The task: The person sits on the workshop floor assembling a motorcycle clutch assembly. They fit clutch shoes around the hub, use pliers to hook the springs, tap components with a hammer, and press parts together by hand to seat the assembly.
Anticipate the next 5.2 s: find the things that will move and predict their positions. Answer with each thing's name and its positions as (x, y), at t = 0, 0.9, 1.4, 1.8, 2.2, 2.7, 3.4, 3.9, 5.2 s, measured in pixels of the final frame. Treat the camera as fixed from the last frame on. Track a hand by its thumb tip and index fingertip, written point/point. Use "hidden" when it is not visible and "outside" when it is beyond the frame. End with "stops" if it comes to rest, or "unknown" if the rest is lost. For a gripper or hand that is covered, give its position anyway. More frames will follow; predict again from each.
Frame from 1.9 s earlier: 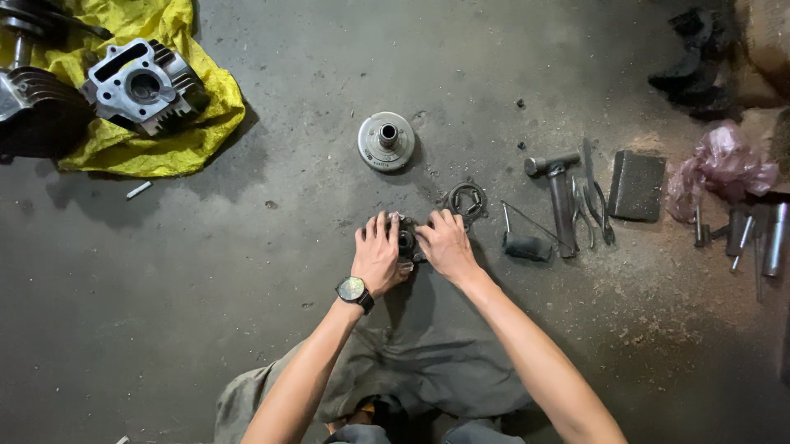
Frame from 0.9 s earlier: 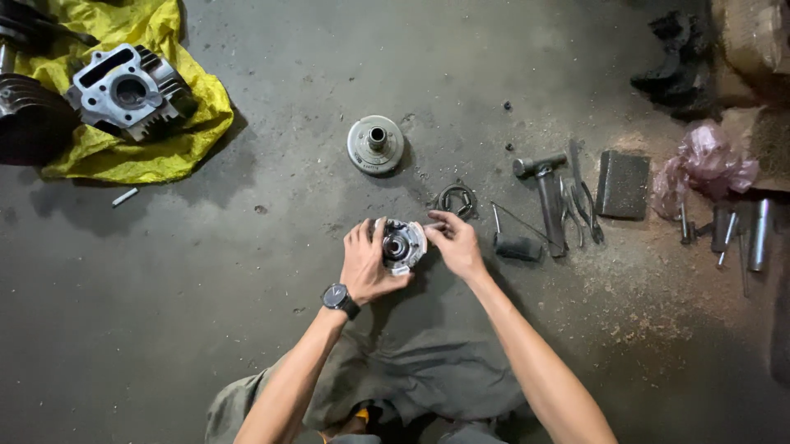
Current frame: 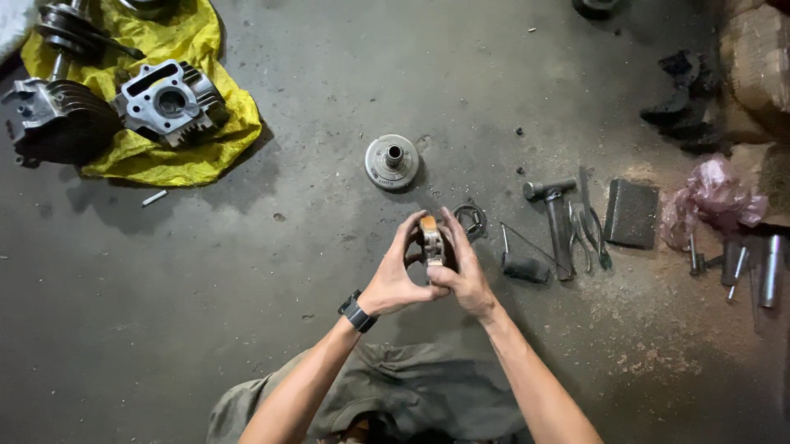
clutch hub with shoes: (432, 250) (436, 247) (433, 266) (430, 252) (428, 257) (402, 242) (394, 231) stops
slip-joint pliers: (594, 233) (594, 233) (594, 233) (594, 233) (594, 233) (594, 233) (594, 233) (576, 214) (471, 220)
small clutch spring: hidden hidden hidden hidden hidden hidden (450, 226) (401, 222) (394, 221)
left hand: (443, 290)/(423, 210) (438, 293)/(430, 205) (434, 302)/(436, 227) (439, 300)/(425, 207) (429, 303)/(426, 214) (410, 268)/(408, 218) (427, 230)/(421, 211) (400, 226)/(408, 223) (386, 223)/(392, 212)
right hand: (432, 271)/(443, 208) (433, 282)/(444, 202) (474, 241)/(449, 212) (430, 287)/(438, 206) (429, 295)/(442, 206) (472, 240)/(471, 233) (457, 222)/(456, 221) (572, 214)/(573, 205) (459, 229)/(450, 231)

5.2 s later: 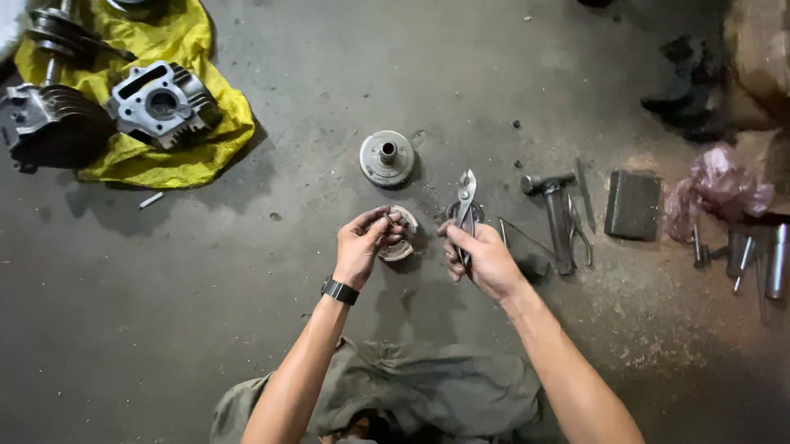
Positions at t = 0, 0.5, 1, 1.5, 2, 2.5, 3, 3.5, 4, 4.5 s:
slip-joint pliers: (465, 215) (405, 245) (410, 244) (412, 246) (412, 253) (412, 252) (462, 232) (437, 249) (411, 253) (415, 255)
small clutch spring: (390, 217) (385, 209) (393, 218) (399, 223) (400, 229) (400, 227) (371, 219) (387, 214) (396, 221) (399, 233)
left hand: (382, 219)/(388, 208) (374, 212)/(382, 202) (386, 226)/(388, 213) (389, 234)/(396, 220) (387, 236)/(397, 223) (389, 235)/(397, 223) (375, 223)/(371, 204) (381, 217)/(385, 207) (386, 227)/(393, 217) (388, 242)/(397, 228)
right hand: (455, 224)/(445, 226) (412, 257)/(404, 264) (412, 256)/(425, 267) (412, 256)/(418, 269) (409, 269)/(412, 279) (412, 268)/(406, 276) (441, 243)/(449, 241) (434, 247)/(422, 255) (415, 265)/(421, 281) (416, 265)/(430, 277)

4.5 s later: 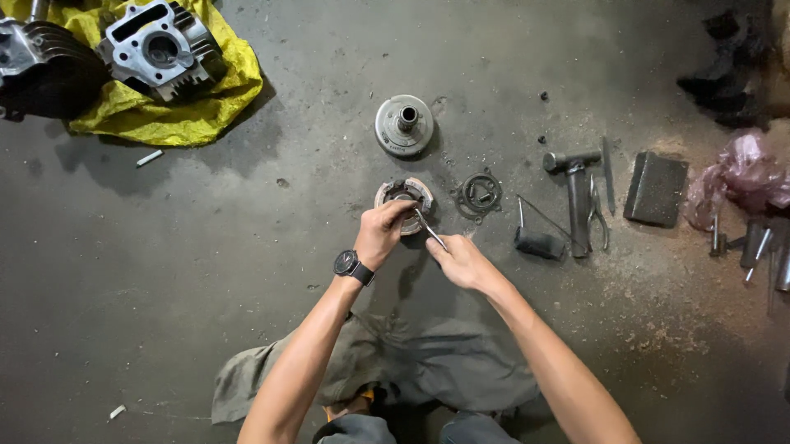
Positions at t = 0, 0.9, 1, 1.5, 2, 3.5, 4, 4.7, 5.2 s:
slip-joint pliers: (431, 231) (429, 234) (429, 234) (442, 222) (453, 201) (439, 201) (465, 233) (465, 212) (448, 200)
small clutch spring: (413, 207) (418, 210) (419, 210) (410, 196) (430, 219) (421, 219) (421, 215) (421, 215) hidden
left hand: (402, 216)/(412, 201) (407, 214)/(417, 202) (406, 215)/(416, 202) (406, 200)/(407, 194) (425, 220)/(429, 221) (414, 228)/(414, 213) (414, 234)/(412, 224) (416, 226)/(414, 216) (416, 226)/(415, 217)
right hand: (429, 241)/(442, 254) (422, 250)/(427, 257) (423, 248)/(426, 257) (442, 230)/(432, 238) (441, 216)/(438, 212) (434, 218)/(430, 214) (467, 240)/(465, 227) (455, 201)/(458, 199) (436, 193)/(436, 192)

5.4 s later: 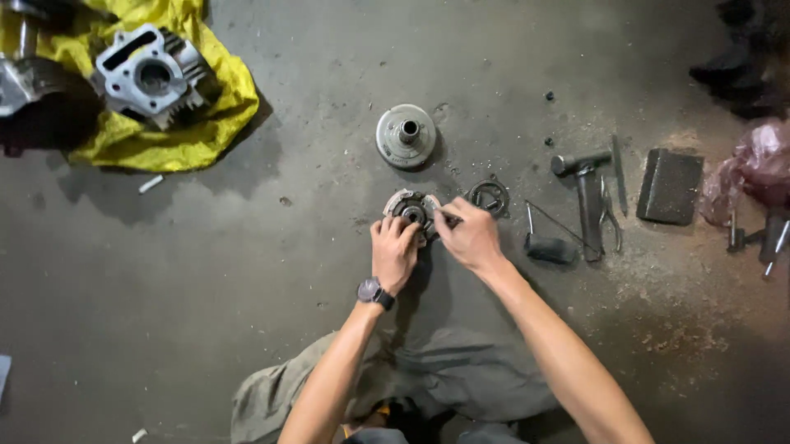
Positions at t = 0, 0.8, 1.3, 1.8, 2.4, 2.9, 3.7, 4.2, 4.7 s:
slip-joint pliers: (449, 217) (469, 248) (469, 279) (456, 239) (434, 242) (437, 245) (435, 241) (435, 240) (442, 241)
small clutch spring: (494, 196) (494, 196) (448, 193) (402, 190) (413, 209) (420, 220) (424, 221) (424, 220) (413, 208)
left hand: (418, 236)/(420, 223) (444, 215)/(451, 194) (482, 209)/(479, 194) (394, 206)/(394, 192) (404, 212)/(408, 203) (411, 224)/(414, 211) (416, 225)/(420, 215) (419, 223)/(424, 214) (405, 219)/(409, 203)
right hand: (437, 209)/(443, 212) (471, 250)/(471, 243) (465, 296)/(461, 298) (435, 253)/(423, 249) (429, 254)/(431, 265) (433, 256)/(445, 264) (428, 256)/(434, 270) (432, 256)/(431, 265) (440, 252)/(443, 270)

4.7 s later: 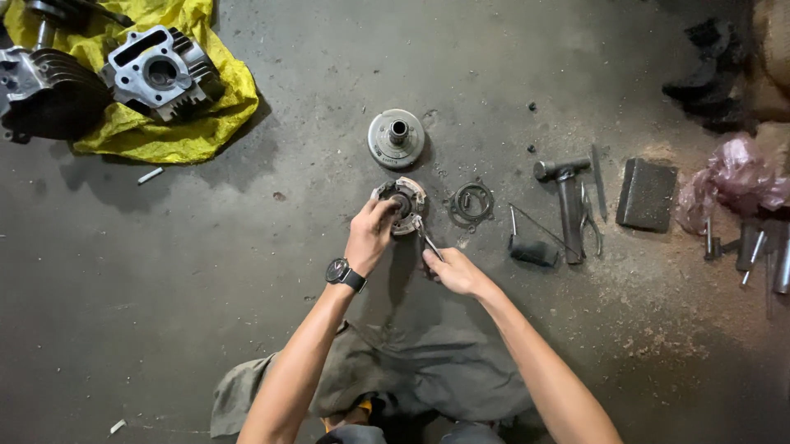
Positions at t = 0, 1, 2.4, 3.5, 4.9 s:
slip-joint pliers: (427, 243) (423, 244) (435, 237) (451, 213) (438, 220)
small clutch spring: (397, 205) (407, 218) (406, 206) (424, 225) hidden
left hand: (390, 217)/(394, 201) (398, 221)/(401, 211) (403, 214)/(402, 203) (420, 236)/(419, 220) (378, 226)/(376, 221)
right hand: (425, 253)/(428, 271) (421, 254)/(433, 269) (433, 249)/(428, 260) (436, 227)/(431, 223) (440, 232)/(439, 232)

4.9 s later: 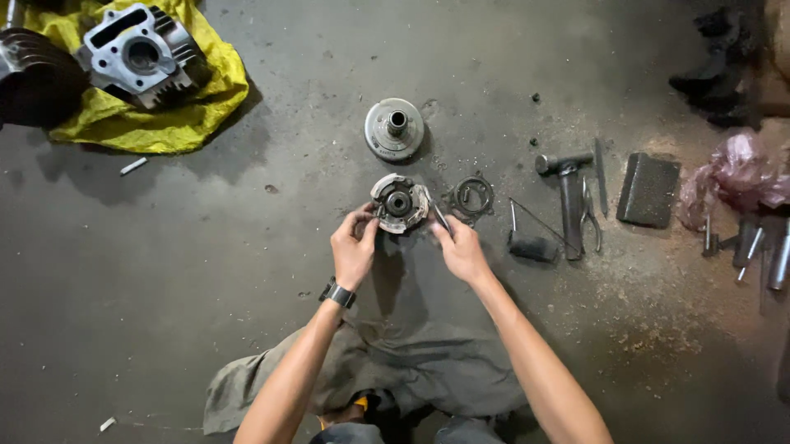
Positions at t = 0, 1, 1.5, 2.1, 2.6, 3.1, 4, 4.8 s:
slip-joint pliers: (437, 215) (427, 202) (456, 214) (441, 276) (438, 242) (423, 234) stops
small clutch spring: (467, 195) (467, 195) hidden hidden (399, 188) (406, 194) (415, 215) (417, 213)
left hand: (375, 220)/(374, 215) (399, 221)/(409, 209) (397, 219)/(402, 205) (473, 204)/(467, 194) (391, 190)/(397, 177) (396, 201)/(401, 190) (407, 223)/(412, 210) (407, 220)/(414, 205)
right hand: (439, 226)/(438, 226) (415, 194)/(417, 193) (440, 206)/(442, 205) (451, 290)/(458, 288) (428, 250)/(419, 248) (417, 242)/(421, 252) (420, 241)/(423, 263) (417, 248)/(417, 263)

